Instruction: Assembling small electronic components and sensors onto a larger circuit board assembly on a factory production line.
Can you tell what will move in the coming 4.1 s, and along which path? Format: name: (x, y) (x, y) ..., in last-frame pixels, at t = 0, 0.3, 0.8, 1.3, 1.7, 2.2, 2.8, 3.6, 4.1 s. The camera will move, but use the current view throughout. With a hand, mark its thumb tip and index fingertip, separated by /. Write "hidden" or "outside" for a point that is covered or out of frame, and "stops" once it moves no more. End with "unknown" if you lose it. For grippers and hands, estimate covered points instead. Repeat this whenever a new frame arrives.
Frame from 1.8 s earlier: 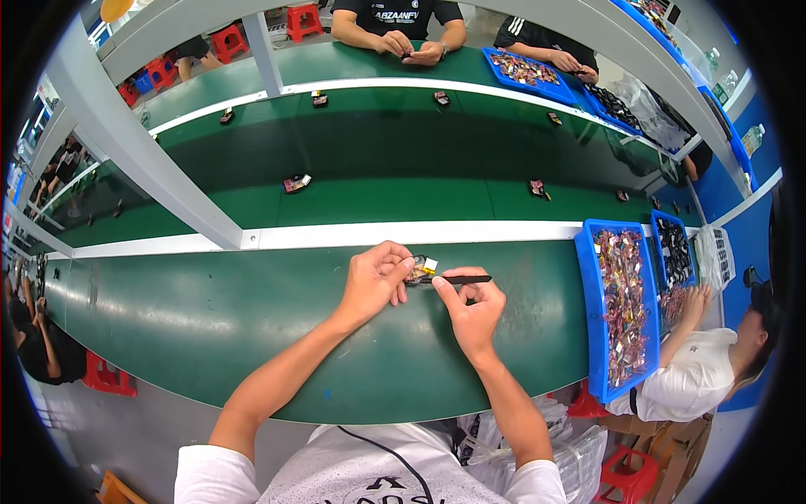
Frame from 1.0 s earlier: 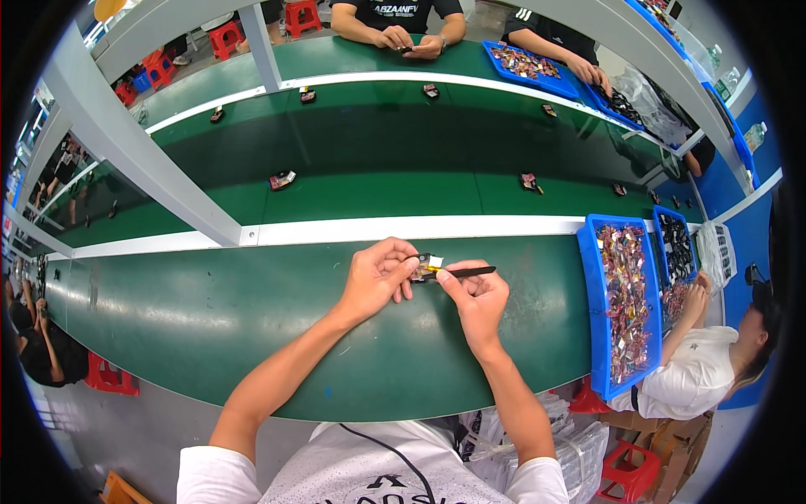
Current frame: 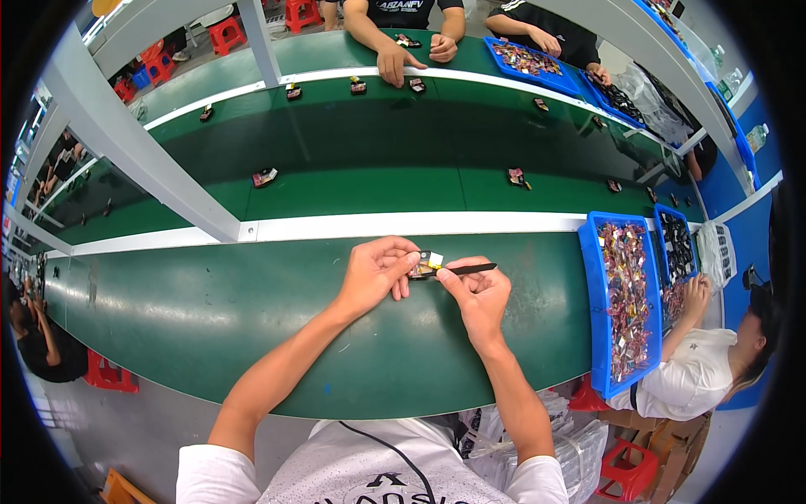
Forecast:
black tweezers: (469, 270) (469, 271) (462, 280) (458, 280) (460, 279) (452, 290) (454, 288) (443, 289) (442, 275)
small black circuit assembly: (426, 265) (426, 267) (424, 267) (420, 267) (421, 267) (422, 267) (425, 266) (428, 266) (342, 165)
left hand: (414, 256)/(417, 254) (415, 256)/(419, 256) (413, 254)/(418, 256) (412, 252)/(418, 254) (410, 252)/(417, 255) (412, 256)/(418, 254) (418, 261)/(425, 252) (414, 263)/(417, 252) (322, 158)/(320, 154)
right hand: (442, 270)/(449, 266) (443, 273)/(450, 269) (436, 278)/(442, 275) (433, 278)/(440, 273) (435, 277)/(443, 273) (430, 284)/(437, 279) (432, 283)/(439, 282) (426, 283)/(432, 280) (429, 273)/(439, 270)

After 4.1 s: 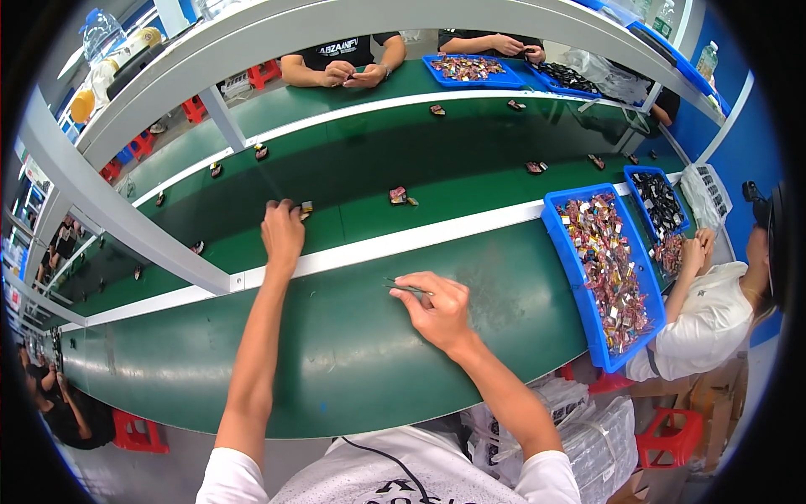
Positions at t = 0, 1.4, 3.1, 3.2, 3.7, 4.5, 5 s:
black tweezers: (408, 289) (429, 273) (434, 275) (433, 274) (433, 280) (428, 287) (429, 285)
small black circuit assembly: (300, 210) (245, 228) stops
small black circuit assembly: (399, 197) (370, 275) (366, 280) (366, 281) (361, 278) stops
left hand: (292, 207)/(291, 204) (375, 266)/(379, 266) (387, 280)/(392, 274) (386, 280)/(391, 274) (384, 274)/(390, 272) stops
right hand: (397, 289)/(404, 284) (408, 280)/(415, 277) (415, 281)/(419, 275) (415, 281)/(419, 275) (411, 284)/(416, 280) stops

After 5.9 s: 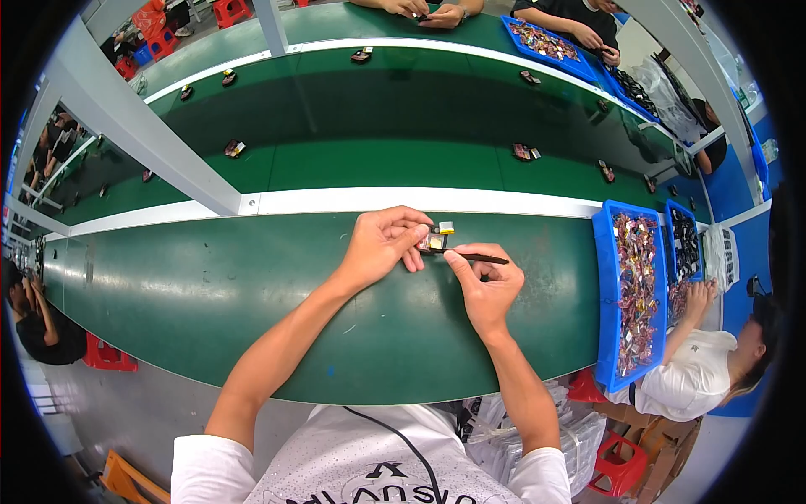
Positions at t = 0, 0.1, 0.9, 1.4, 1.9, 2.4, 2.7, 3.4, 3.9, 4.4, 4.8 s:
black tweezers: (476, 257) (476, 257) (472, 260) (466, 264) (456, 271) (458, 270) (455, 268) (443, 264) (449, 261) (483, 245) (478, 250)
small black circuit assembly: (435, 239) (435, 241) (430, 244) (430, 244) (427, 243) (425, 241) (422, 238) (308, 139) stops
small black circuit assembly: (525, 152) (525, 152) (525, 152) (525, 152) (525, 152) (525, 152) (525, 152) (525, 152) (500, 151) (461, 253) (437, 245)
left hand: (424, 227)/(431, 225) (423, 228)/(430, 226) (422, 229)/(430, 228) (422, 230)/(429, 231) (431, 245)/(428, 235) (427, 238)/(425, 231) (427, 235)/(423, 229) (392, 120)/(386, 117) (436, 137)/(424, 140) (423, 221)/(423, 220) (425, 226)/(424, 227)
right hand: (451, 251)/(458, 252) (452, 253)/(458, 252) (446, 257)/(455, 250) (443, 260)/(451, 256) (440, 264)/(444, 267) (435, 262)/(443, 262) (434, 261)/(443, 259) (434, 257)/(442, 257) (434, 257)/(445, 254) (459, 245)/(467, 240) (453, 249)/(461, 245)

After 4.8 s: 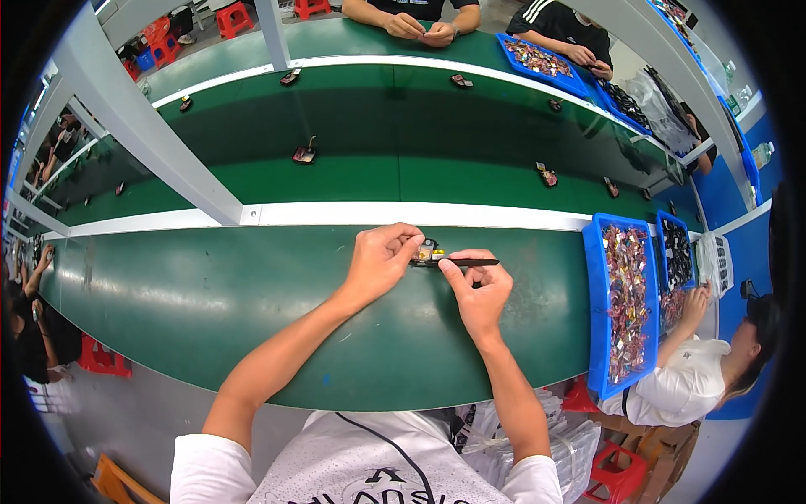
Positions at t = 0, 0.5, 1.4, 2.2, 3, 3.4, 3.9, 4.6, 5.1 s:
black tweezers: (469, 262) (470, 258) (472, 259) (467, 269) (469, 265) (460, 270) (451, 278) (444, 286) (450, 269)
small black circuit assembly: (427, 253) (430, 254) (432, 255) (428, 254) (428, 256) (427, 254) (426, 254) (426, 257) (347, 159)
left hand: (418, 239)/(417, 240) (421, 244)/(425, 240) (421, 244)/(425, 242) (419, 241)/(423, 239) (418, 242)/(422, 242) (417, 240)/(422, 242) (425, 254)/(426, 244) (420, 250)/(419, 246) (342, 154)/(334, 148)
right hand: (445, 261)/(452, 257) (450, 259)/(454, 253) (450, 261)/(455, 254) (443, 264)/(449, 263) (444, 263)/(450, 261) (439, 267)/(446, 262) (435, 272)/(441, 271) (431, 277)/(430, 278) (440, 264)/(450, 262)

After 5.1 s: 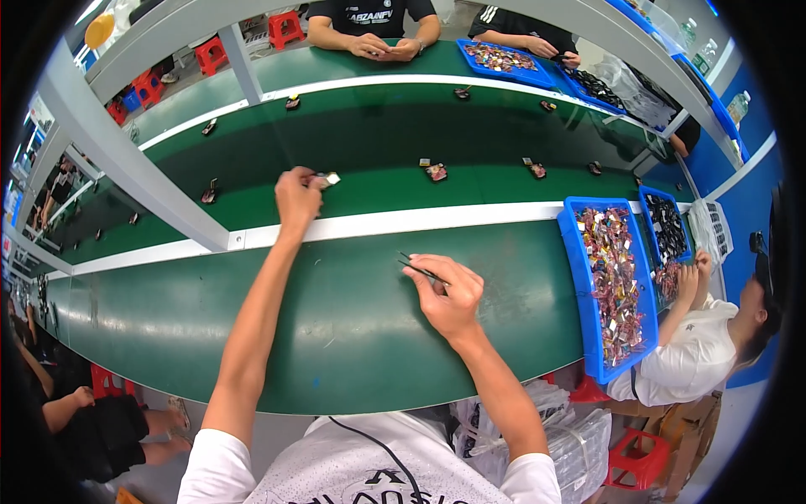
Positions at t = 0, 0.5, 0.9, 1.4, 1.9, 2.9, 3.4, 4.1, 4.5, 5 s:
black tweezers: (424, 271) (419, 280) (419, 276) (416, 278) (440, 264) (447, 263) (449, 262) (451, 259) (450, 264) (442, 276)
small black circuit assembly: (320, 181) (293, 184) stops
small black circuit assembly: (436, 171) (436, 171) (436, 171) (428, 174) (384, 237) (383, 260) (386, 262) (391, 262) stops
left hand: (322, 178)/(315, 173) (431, 178)/(414, 189) (423, 175)/(404, 184) (426, 180)/(408, 186) (383, 231)/(380, 237) (396, 256)/(397, 255) (398, 257)/(400, 254) (397, 256)/(403, 252) (397, 253)/(407, 252) (393, 251)/(403, 250)
right hand: (415, 267)/(423, 265) (408, 276)/(415, 272) (409, 274)/(416, 272) (405, 276)/(412, 274) (417, 268)/(426, 262) (429, 265)/(437, 260) (429, 266)/(436, 261) (432, 263)/(438, 257) (425, 269)/(432, 263) (419, 274)/(425, 271)

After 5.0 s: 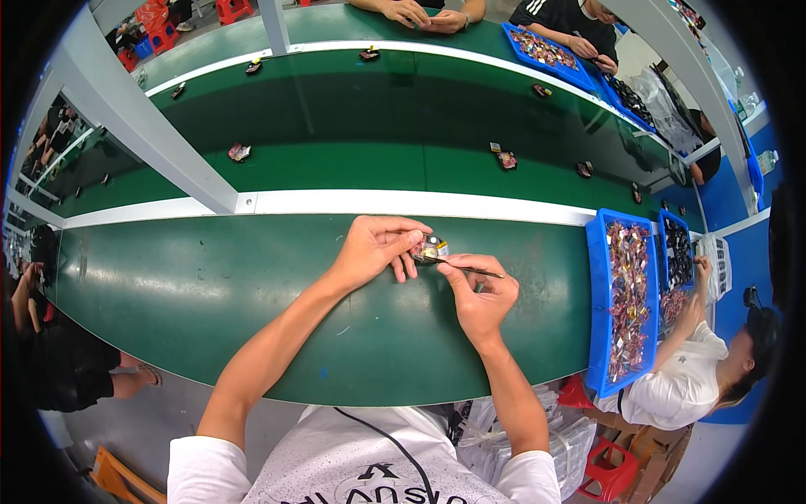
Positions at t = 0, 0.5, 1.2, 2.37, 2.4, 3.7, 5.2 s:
black tweezers: (470, 268) (471, 266) (463, 271) (444, 284) (444, 284) (447, 263) (466, 253)
small black circuit assembly: (429, 249) (428, 249) (429, 249) (434, 252) (434, 252) (320, 144) (320, 144)
small black circuit assembly: (505, 159) (505, 159) (505, 159) (505, 159) (505, 159) (443, 152) (417, 250)
left hand: (419, 234)/(428, 233) (419, 233)/(427, 233) (418, 234)/(427, 233) (421, 244)/(423, 237) (420, 243)/(422, 237) (428, 148)/(410, 160) (410, 234)/(411, 233)
right hand: (445, 263)/(452, 260) (444, 262)/(453, 259) (440, 264)/(448, 260) (427, 271)/(431, 274) (428, 271)/(430, 274) (436, 261)/(446, 259) (446, 254)/(454, 249)

